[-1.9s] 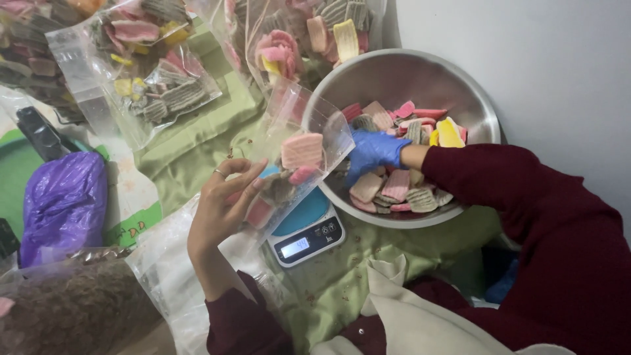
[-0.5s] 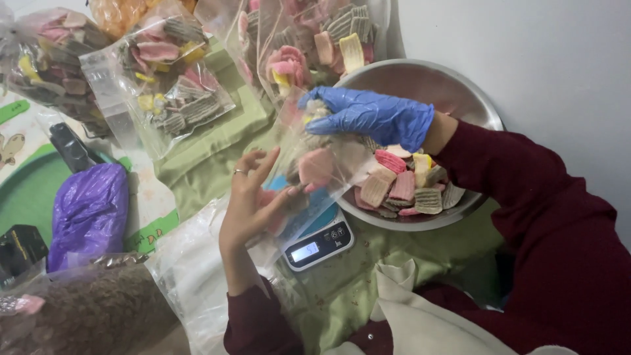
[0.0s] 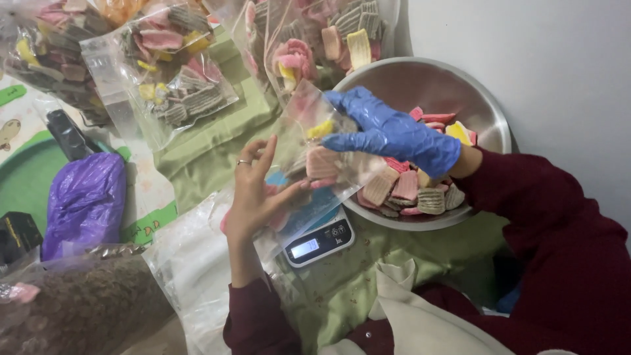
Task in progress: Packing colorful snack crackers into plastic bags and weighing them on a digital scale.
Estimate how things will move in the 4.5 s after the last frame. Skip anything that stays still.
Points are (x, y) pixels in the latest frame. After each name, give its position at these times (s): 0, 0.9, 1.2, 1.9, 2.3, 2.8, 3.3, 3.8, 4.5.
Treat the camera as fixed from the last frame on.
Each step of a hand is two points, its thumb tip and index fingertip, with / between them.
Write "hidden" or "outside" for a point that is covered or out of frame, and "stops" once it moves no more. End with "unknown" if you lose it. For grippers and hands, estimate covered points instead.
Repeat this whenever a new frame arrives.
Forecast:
clear zip bag of crackers: (308, 170) (248, 120) (255, 125) (235, 140) (267, 167) (284, 167) (282, 165) (285, 166) (288, 171)
handful of pink and beige crackers: hidden hidden hidden hidden hidden hidden (371, 165) (368, 142) (297, 159)
left hand: (309, 188)/(276, 137) (213, 149)/(218, 139) (236, 149)/(239, 140) (268, 182)/(215, 139) (267, 203)/(232, 159) (274, 204)/(242, 159) (278, 202)/(242, 156) (278, 201)/(243, 154) (276, 194)/(249, 152)
right hand: (330, 152)/(321, 103) (276, 126)/(294, 16) (300, 133)/(291, 108) (299, 159)/(282, 155) (371, 174)/(364, 160) (407, 139)/(406, 122) (370, 199)/(364, 161) (354, 165)/(348, 148) (314, 87)/(308, 88)

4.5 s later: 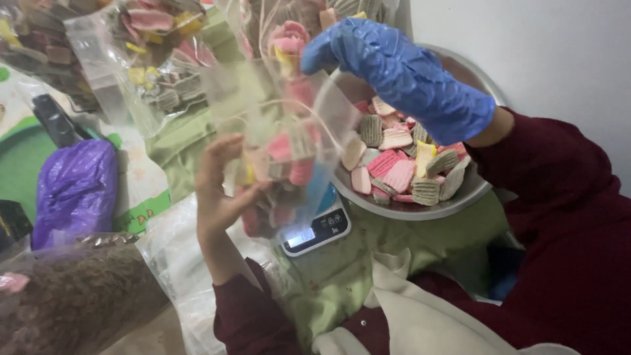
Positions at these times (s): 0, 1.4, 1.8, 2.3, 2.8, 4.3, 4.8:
clear zip bag of crackers: (281, 158) (326, 162) (325, 163) (326, 162) (323, 160) (319, 159) (316, 159)
handful of pink and beige crackers: (291, 145) (336, 156) (334, 156) (335, 157) (332, 155) (330, 153) (326, 154)
handful of pink and gray crackers: hidden hidden hidden hidden hidden (375, 155) (401, 78)
left hand: (269, 181)/(241, 138) (304, 189)/(277, 129) (305, 188)/(277, 128) (305, 189)/(277, 129) (300, 186)/(276, 130) stops
right hand: (308, 69)/(302, 71) (400, 164)/(390, 146) (393, 174)/(385, 151) (366, 168)/(357, 151) (411, 81)/(410, 91) (395, 127)/(392, 114) (374, 90)/(375, 82)

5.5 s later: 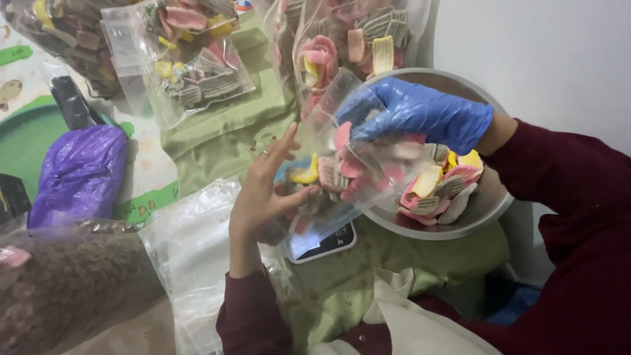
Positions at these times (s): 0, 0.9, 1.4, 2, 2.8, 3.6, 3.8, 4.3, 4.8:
handful of pink and gray crackers: (377, 153) (378, 160) (374, 164) (380, 155) (378, 162) (387, 165) (382, 167) (387, 173) (373, 160)
left hand: (318, 194)/(294, 126) (320, 199)/(296, 128) (321, 201)/(297, 127) (321, 200)/(295, 127) (320, 202)/(292, 125) (328, 208)/(303, 131) (323, 207)/(297, 129) (320, 205)/(299, 130) (321, 202)/(297, 129)
right hand: (344, 149)/(331, 129) (346, 158)/(329, 142) (349, 170)/(327, 144) (351, 144)/(343, 126) (354, 154)/(350, 144) (358, 153)/(354, 141) (347, 157)/(342, 148) (405, 177)/(407, 155) (358, 134)/(362, 134)

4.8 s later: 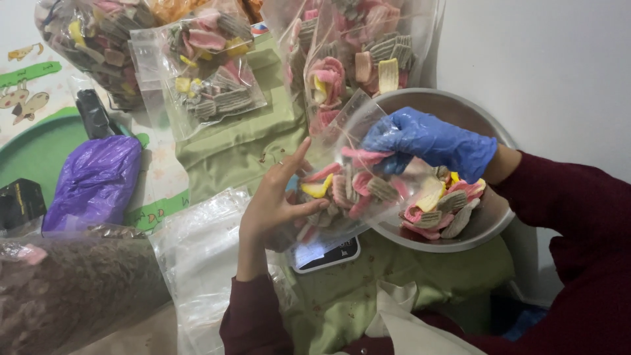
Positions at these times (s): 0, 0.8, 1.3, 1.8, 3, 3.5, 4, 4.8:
clear zip bag of crackers: (340, 179) (342, 180) (347, 179) (344, 179) (331, 178) (334, 205) (317, 234) (283, 259)
handful of pink and gray crackers: (377, 172) (366, 167) (365, 166) (364, 171) (341, 170) hidden hidden hidden
left hand: (327, 210)/(306, 141) (327, 210)/(307, 141) (330, 213)/(312, 143) (330, 207)/(311, 141) (312, 192)/(297, 138) (359, 210)/(346, 150) (331, 191)/(316, 163) (325, 245)/(324, 234)
right hand: (363, 147)/(367, 147) (368, 166)/(355, 145) (359, 162)/(349, 150) (356, 162)/(345, 157) (396, 97)/(382, 95) (416, 157)/(356, 148) (349, 220)/(339, 202) (327, 250)/(320, 236)

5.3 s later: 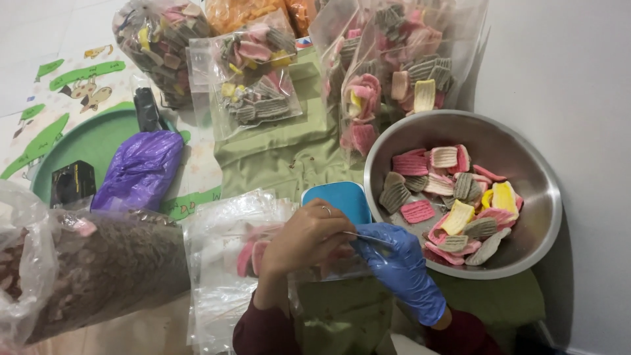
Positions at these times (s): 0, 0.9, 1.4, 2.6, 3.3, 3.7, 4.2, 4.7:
clear zip bag of crackers: (308, 254) (310, 250) (309, 256) (301, 264) (276, 262) (284, 265) (273, 264) (288, 237)
left hand: (354, 236)/(354, 237) (352, 233)/(358, 233) (356, 237)/(355, 236) (340, 252)/(336, 253) (324, 245)/(319, 238) (319, 256)/(318, 248) (299, 251)/(292, 241) (260, 213)/(264, 211)
right hand: (353, 241)/(351, 227) (356, 235)/(355, 227) (354, 240)/(350, 236) (346, 251)/(340, 243) (329, 267)/(329, 255) (328, 272)/(322, 257) (332, 266)/(328, 252) (346, 235)/(357, 210)

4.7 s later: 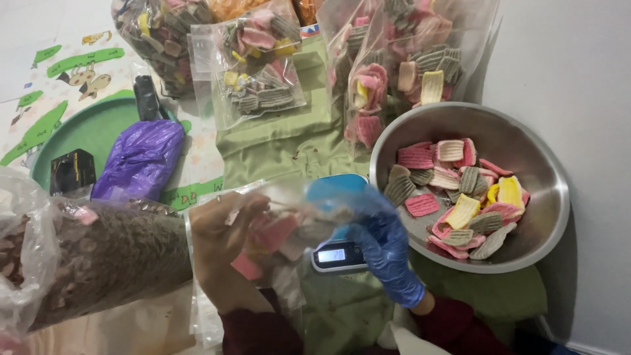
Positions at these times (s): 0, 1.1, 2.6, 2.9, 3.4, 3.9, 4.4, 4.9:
clear zip bag of crackers: (291, 229) (311, 222) (314, 225) (315, 226) (317, 236) (324, 245) (322, 245) (320, 249)
left hand: (263, 204)/(266, 202) (291, 198)/(294, 205) (304, 202)/(306, 195) (311, 216)/(312, 204) (310, 220)/(316, 215) (333, 234)/(338, 222) (316, 227)/(325, 221) (323, 242)/(330, 228)
right hand: (349, 228)/(361, 202) (368, 216)/(370, 197) (371, 221)/(369, 211) (368, 220)/(375, 182) (372, 235)/(361, 212) (348, 254)/(342, 229) (369, 243)/(364, 233) (370, 248)/(362, 239)

